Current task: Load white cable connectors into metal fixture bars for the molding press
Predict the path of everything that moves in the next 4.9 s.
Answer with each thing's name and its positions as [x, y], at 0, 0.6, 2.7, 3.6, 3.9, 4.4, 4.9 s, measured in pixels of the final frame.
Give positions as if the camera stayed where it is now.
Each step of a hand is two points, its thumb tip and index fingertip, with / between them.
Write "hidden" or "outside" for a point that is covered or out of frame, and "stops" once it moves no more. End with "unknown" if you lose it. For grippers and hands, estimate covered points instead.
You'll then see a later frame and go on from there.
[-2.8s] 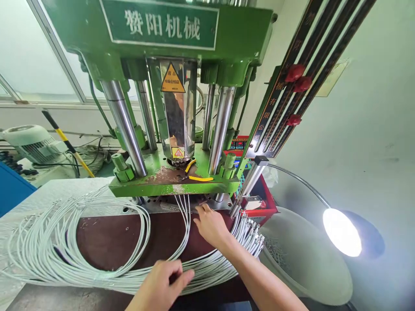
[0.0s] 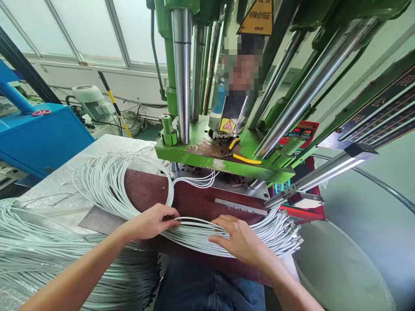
metal fixture bar: [240, 207] [240, 207] [240, 207] [240, 207] [234, 202] [248, 223] [246, 228]
bunch of four white cables: [196, 221] [200, 226] [283, 274] [258, 277] [249, 275] [254, 278] [251, 284]
left hand: [181, 224]/[177, 231] [182, 218]/[181, 230] [286, 297]/outside [267, 257]/[260, 250] [261, 253]/[253, 249] [262, 254]/[258, 257] [265, 257]/[258, 278]
right hand: [209, 238]/[208, 232] [216, 230]/[217, 235] [290, 226]/[253, 235] [238, 214]/[237, 205] [236, 207]/[236, 204] [254, 228]/[242, 218] [251, 231]/[236, 221]

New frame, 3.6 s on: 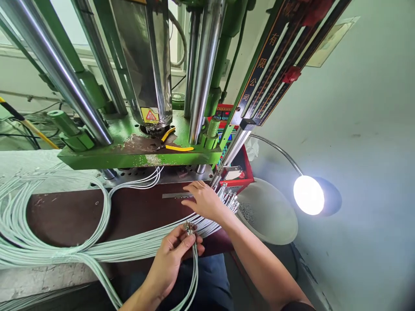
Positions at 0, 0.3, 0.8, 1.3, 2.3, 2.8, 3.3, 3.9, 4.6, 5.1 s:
metal fixture bar: [182, 195] [180, 194] [186, 211] [183, 217] [188, 212] [182, 215] [180, 216] [185, 213] [181, 219] [179, 223]
bunch of four white cables: [195, 259] [189, 261] [191, 262] [189, 270] [190, 267] [188, 269] [189, 268] [188, 266] [190, 270] [191, 271]
left hand: [200, 238]/[198, 233] [196, 236]/[194, 233] [196, 236]/[197, 239] [200, 238]/[196, 260] [192, 234]/[194, 238] [195, 232]/[188, 245] [195, 231]/[191, 243] [183, 228]/[186, 239] [188, 234]/[187, 257] [188, 236]/[182, 262]
right hand: [182, 205]/[181, 196] [182, 199]/[183, 195] [190, 215]/[183, 209] [187, 219]/[177, 214] [193, 215]/[183, 209] [188, 219]/[178, 212] [188, 220]/[178, 210] [191, 217]/[181, 210] [189, 222]/[177, 215] [187, 226]/[175, 220]

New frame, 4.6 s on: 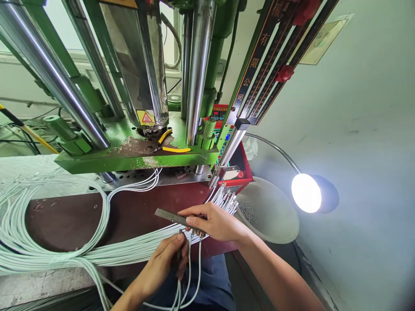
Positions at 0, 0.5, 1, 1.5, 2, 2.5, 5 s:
metal fixture bar: [179, 220] [177, 224] [178, 230] [187, 220] [183, 222] [180, 222] [177, 207]
bunch of four white cables: [145, 184] [145, 184] [145, 184] [145, 184] [145, 184] [145, 184] [154, 170]
bunch of four white cables: [189, 271] [190, 272] [192, 275] [195, 268] [192, 267] [190, 269] [185, 237]
left hand: [186, 235]/[186, 259] [186, 237]/[180, 264] [191, 241]/[190, 263] [183, 245]/[186, 245] [186, 239]/[182, 254] [179, 228]/[180, 252] [160, 158]/[163, 159]
right hand: [186, 223]/[175, 217] [185, 227]/[173, 221] [187, 232]/[174, 225] [193, 222]/[184, 220] [189, 224]/[179, 221] [187, 224]/[176, 220] unknown

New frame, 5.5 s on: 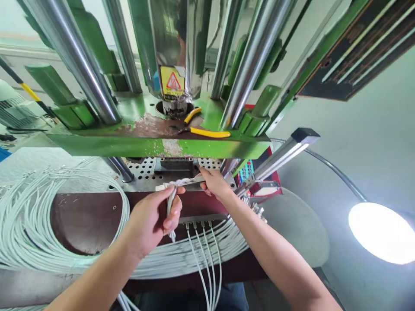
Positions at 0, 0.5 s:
metal fixture bar: [182, 182] [188, 190]
bunch of four white cables: [171, 206] [174, 195]
right hand: [200, 166]/[196, 177] [202, 178]/[205, 188]

